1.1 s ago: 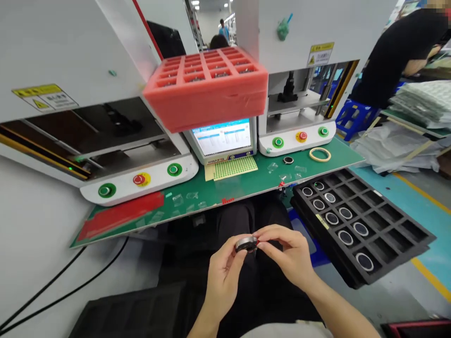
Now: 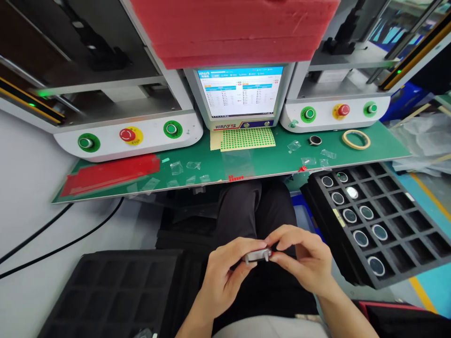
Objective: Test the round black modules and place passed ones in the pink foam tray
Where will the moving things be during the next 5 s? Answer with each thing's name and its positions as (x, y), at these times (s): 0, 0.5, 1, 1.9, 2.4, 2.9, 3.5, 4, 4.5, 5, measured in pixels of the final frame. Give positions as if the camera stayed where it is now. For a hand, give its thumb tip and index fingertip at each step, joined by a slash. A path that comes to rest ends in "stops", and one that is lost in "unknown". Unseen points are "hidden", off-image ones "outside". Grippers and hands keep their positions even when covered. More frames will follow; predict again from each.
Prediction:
round black watch module: (257, 255) (263, 252) (262, 254) hidden outside outside hidden hidden hidden hidden
round black watch module: (315, 141) (315, 141) (315, 141) (315, 141) (315, 141) (315, 141) (315, 141) (315, 141) (315, 141) (305, 142)
small red sticker: hidden hidden hidden hidden hidden hidden hidden (242, 229) (244, 223) (237, 221)

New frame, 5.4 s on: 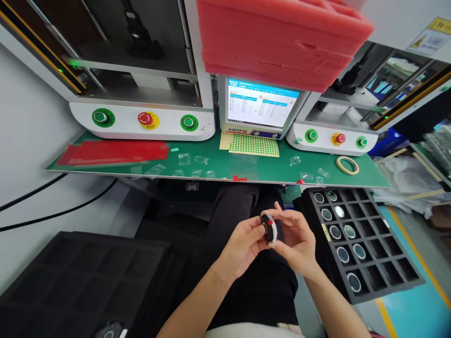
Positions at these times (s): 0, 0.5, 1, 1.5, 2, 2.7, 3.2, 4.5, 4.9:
round black watch module: (269, 228) (270, 254) (268, 259) (267, 262) (271, 267) (271, 274) (269, 267) (246, 211) (248, 215)
small red sticker: (230, 239) (219, 304) (211, 306) (211, 303) (214, 300) (219, 294) hidden (218, 278) (229, 273)
left hand: (269, 225)/(277, 227) (268, 260)/(273, 246) (258, 258)/(271, 251) (264, 265)/(271, 251) (268, 271)/(275, 256) (269, 276)/(276, 262) (265, 272)/(271, 259) (243, 216)/(242, 213) (243, 217)/(245, 211)
right hand: (269, 246)/(280, 218) (285, 252)/(286, 252) (282, 255)/(281, 257) (282, 260)/(284, 261) (289, 266)/(288, 270) (291, 275)/(288, 277) (283, 268)/(283, 268) (236, 273)/(243, 273) (233, 266)/(245, 255)

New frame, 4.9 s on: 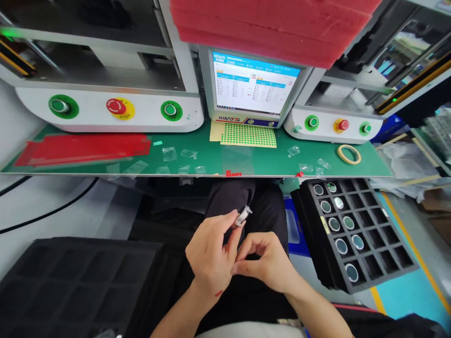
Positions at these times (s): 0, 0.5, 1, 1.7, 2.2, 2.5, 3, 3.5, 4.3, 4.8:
round black watch module: (242, 217) (233, 193) (241, 192) (246, 213) (257, 243) (268, 236) (369, 228) (375, 263) hidden hidden
clear protective film: (323, 163) (323, 163) (320, 160) (285, 182) (255, 234) (256, 229) (363, 228) (371, 264) hidden hidden
small red sticker: (218, 294) (197, 254) (202, 248) (203, 260) (205, 288) (207, 289) (219, 242) (222, 235) (167, 299) outside
small red sticker: (232, 272) (210, 245) (214, 240) (214, 252) (216, 281) (223, 277) (228, 235) (231, 231) (184, 280) outside
left hand: (236, 222)/(238, 215) (233, 205)/(228, 206) (240, 203)/(234, 205) (248, 213)/(248, 216) (242, 223)/(259, 226) (255, 227)/(254, 229) (257, 215)/(254, 220) (257, 217)/(253, 219) (193, 248)/(199, 244) outside
right hand: (225, 282)/(239, 265) (316, 167)/(324, 168) (310, 157)/(315, 154) (297, 174)/(305, 167) (259, 236)/(268, 216) (260, 227)/(265, 208) (365, 223)/(362, 223) (364, 261)/(370, 259) (216, 227)/(213, 225) (199, 229)/(202, 224)

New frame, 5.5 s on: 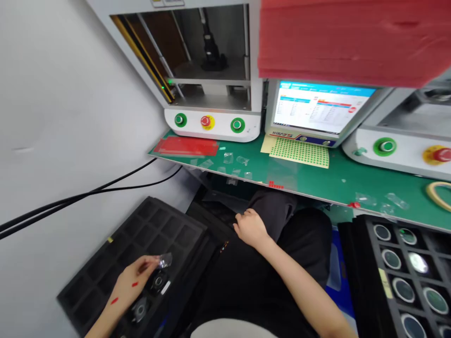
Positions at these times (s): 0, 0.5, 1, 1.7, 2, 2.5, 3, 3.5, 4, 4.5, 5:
clear protective film: (165, 260) (264, 167) stops
clear protective film: (140, 310) (140, 310) (140, 310) (140, 310) (140, 310) (141, 313) (141, 312) (134, 318) (238, 276) (258, 262) (329, 193)
small red sticker: (114, 301) (236, 166) (232, 189) outside (105, 334) (93, 334) (95, 335) (121, 324) (174, 303) (197, 296) (210, 286)
small red sticker: (135, 284) (248, 165) (244, 186) (95, 333) (123, 321) (115, 322) (118, 323) (89, 328) (182, 300) (209, 296) (223, 282)
left hand: (169, 256)/(161, 264) (265, 163)/(259, 165) (256, 168)/(255, 167) (129, 305)/(125, 305) (146, 301)/(144, 297) (143, 307)/(143, 304) (148, 307)/(148, 304) (144, 297)/(141, 305) (233, 270)/(230, 278) (254, 258)/(249, 268) (254, 243)/(257, 235)

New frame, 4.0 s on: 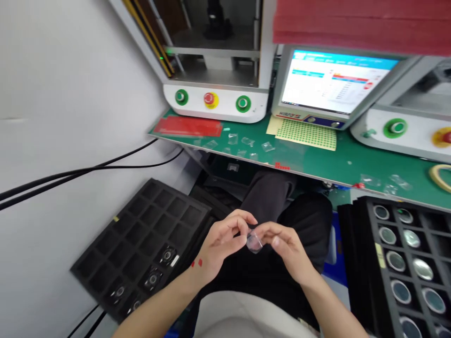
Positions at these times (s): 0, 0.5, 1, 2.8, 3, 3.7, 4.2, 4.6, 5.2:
round black watch module: (167, 254) (167, 254) (167, 254) (164, 253) (199, 231) (289, 240) (290, 236) (278, 202) (278, 200)
clear protective film: (254, 241) (271, 231) (336, 172) (328, 171) stops
small red sticker: (193, 264) (215, 259) (223, 253) (144, 285) (165, 283) (231, 241) (233, 247) (252, 256) hidden
small red sticker: (200, 262) (226, 259) (235, 250) (157, 271) (184, 266) (239, 242) (251, 250) (268, 246) (267, 249)
left hand: (248, 236)/(243, 245) (267, 226)/(262, 236) (264, 216)/(265, 211) (175, 242)/(170, 247) (207, 233)/(202, 224) (284, 233)/(298, 234) (296, 253)/(295, 227) (285, 209)/(278, 190) (286, 206)/(275, 190)
right hand: (266, 239)/(251, 237) (283, 235)/(282, 236) (335, 169)/(341, 169) unknown

